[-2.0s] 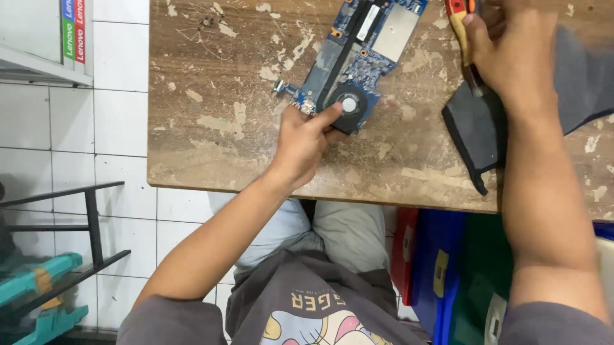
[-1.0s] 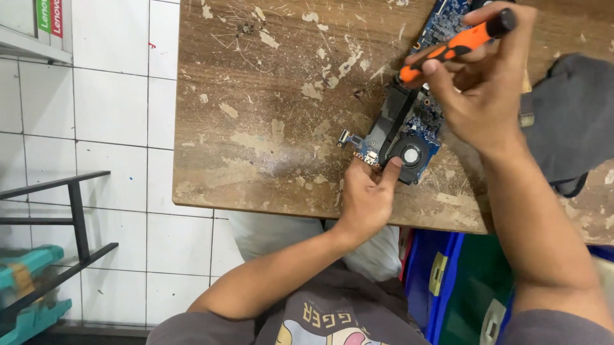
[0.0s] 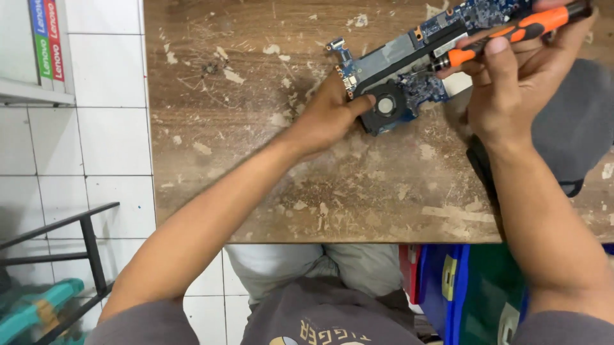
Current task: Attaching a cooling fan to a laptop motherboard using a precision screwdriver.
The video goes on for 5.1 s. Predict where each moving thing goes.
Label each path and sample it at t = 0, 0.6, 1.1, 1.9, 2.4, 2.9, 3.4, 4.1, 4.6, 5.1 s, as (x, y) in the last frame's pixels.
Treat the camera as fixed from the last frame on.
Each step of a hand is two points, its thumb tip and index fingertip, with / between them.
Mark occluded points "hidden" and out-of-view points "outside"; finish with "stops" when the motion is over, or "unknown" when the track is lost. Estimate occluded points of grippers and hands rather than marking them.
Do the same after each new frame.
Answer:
blue laptop motherboard with cooling fans: (443, 40) (466, 36) (472, 35) (476, 33) (475, 35) (476, 38) (473, 39) (473, 40) (471, 39) (464, 50)
orange and black precision screwdriver: (507, 36) (487, 45) (493, 47) (491, 51) (485, 56) (497, 57) (501, 64) (497, 66) (511, 61) (518, 65)
left hand: (375, 99)/(344, 67) (379, 88)/(348, 31) (390, 93)/(401, 85) (404, 101)/(406, 92) (404, 99)/(404, 97) (405, 102)/(404, 98) (403, 101)/(402, 97) (404, 101)/(402, 97) (390, 94)/(354, 78) (392, 107)/(377, 86)
right hand: (498, 43)/(531, 13) (479, 53)/outside (481, 56)/(555, 9) (465, 63)/(558, 10) (460, 66)/(551, 12) (471, 67)/(565, 20) (464, 80)/(568, 32) (460, 80)/(572, 27) (481, 71)/(603, 25) (479, 77)/(604, 26)

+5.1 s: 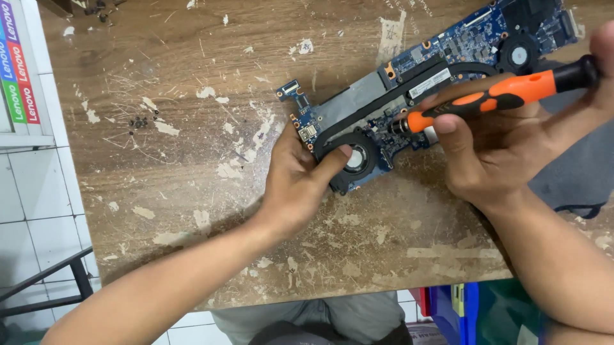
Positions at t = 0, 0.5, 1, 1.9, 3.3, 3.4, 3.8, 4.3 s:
blue laptop motherboard with cooling fans: (426, 77) (415, 88) (409, 94) stops
orange and black precision screwdriver: (489, 101) (476, 112) (463, 135) (442, 148) (407, 167) (411, 161) (407, 169) (413, 165)
left hand: (351, 150)/(333, 124) (355, 157)/(331, 135) (353, 162)/(336, 148) (355, 163)/(351, 151) (354, 159)/(348, 134) (353, 160)/(349, 138) (353, 161)/(346, 135) (355, 161)/(341, 130)
right hand: (447, 110)/(594, 57) (436, 129)/(570, 76) (413, 139)/(513, 87) (408, 157)/(482, 123) (370, 166)/(446, 158) (371, 166)/(464, 141) (371, 182)/(466, 171) (387, 171)/(474, 171)

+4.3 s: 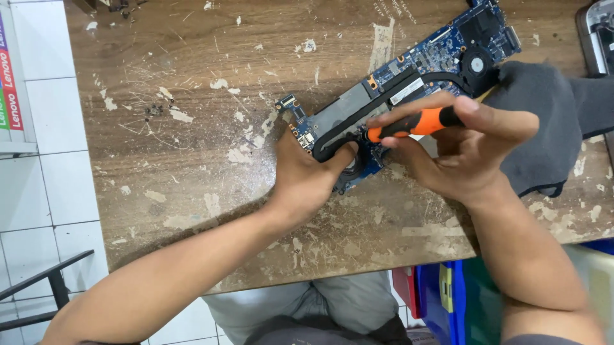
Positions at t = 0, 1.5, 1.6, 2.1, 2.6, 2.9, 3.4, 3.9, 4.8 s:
orange and black precision screwdriver: (413, 125) (406, 127) (410, 114) (403, 121) (404, 113) (402, 120) (406, 112) (407, 107) (408, 119)
left hand: (357, 142)/(343, 117) (358, 144)/(355, 122) (358, 144)/(356, 121) (354, 140)/(344, 119) (352, 137)/(339, 113) (349, 138)/(334, 110) (352, 141)/(339, 112) (355, 144)/(348, 118) (355, 142)/(339, 112)
right hand: (389, 139)/(461, 114) (367, 148)/(451, 120) (372, 139)/(456, 98) (366, 144)/(452, 104) (373, 135)/(444, 92) (379, 138)/(436, 107) (381, 135)/(444, 89) (383, 134)/(446, 82) (369, 139)/(447, 115)

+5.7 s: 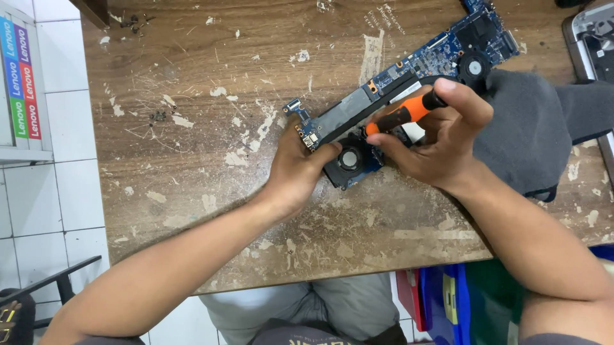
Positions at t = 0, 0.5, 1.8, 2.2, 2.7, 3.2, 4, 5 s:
orange and black precision screwdriver: (403, 113) (399, 117) (393, 123) (389, 121) (389, 118) (391, 111) (377, 126) (386, 123)
left hand: (342, 145)/(295, 111) (345, 146)/(327, 116) (339, 146)/(323, 123) (334, 143)/(322, 122) (337, 142)/(328, 120) (340, 143)/(330, 122) (351, 151)/(328, 120) (344, 145)/(324, 112)
right hand: (372, 137)/(439, 99) (376, 138)/(431, 102) (376, 141)/(417, 97) (372, 143)/(409, 102) (370, 136)/(411, 87) (373, 133)/(413, 77) (359, 140)/(387, 107) (363, 143)/(408, 103)

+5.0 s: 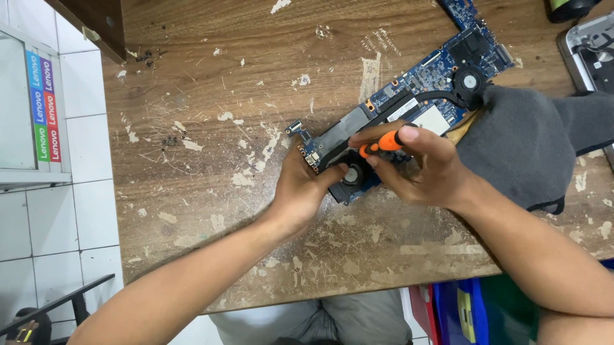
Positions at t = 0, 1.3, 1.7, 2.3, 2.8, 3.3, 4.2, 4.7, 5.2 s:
orange and black precision screwdriver: (384, 144) (394, 130) (397, 132) (393, 130) (391, 135) (390, 139) (394, 132) stops
left hand: (346, 164)/(326, 133) (319, 139)/(315, 131) (315, 140)/(300, 131) (324, 145)/(306, 127) (328, 145)/(333, 137) (330, 146)/(334, 139) (332, 146)/(333, 138) (332, 146)/(333, 134) (333, 147)/(337, 140)
right hand: (364, 162)/(403, 126) (377, 147)/(421, 93) (373, 152)/(424, 115) (378, 148)/(416, 110) (374, 158)/(414, 119) (376, 160)/(413, 118) (380, 156)/(422, 112) (377, 152)/(416, 110) (373, 152)/(415, 119)

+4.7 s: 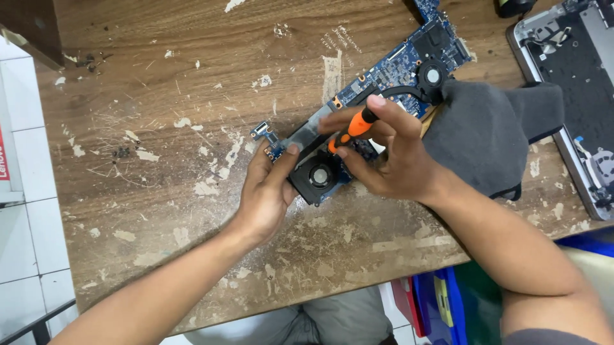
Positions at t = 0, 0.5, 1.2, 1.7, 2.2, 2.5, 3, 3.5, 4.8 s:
left hand: (296, 147)/(297, 134) (297, 148)/(302, 140) (296, 149)/(279, 130) (302, 149)/(307, 148) (304, 150)/(311, 135) (304, 150)/(311, 136) (305, 150)/(307, 137) (306, 152)/(310, 137) (305, 151)/(304, 151)
right hand: (340, 151)/(371, 107) (336, 151)/(371, 117) (336, 151)/(374, 107) (338, 152)/(370, 110) (335, 155)/(369, 108) (335, 154)/(367, 115) (338, 155)/(368, 118) (335, 158)/(366, 121) (334, 154)/(371, 104)

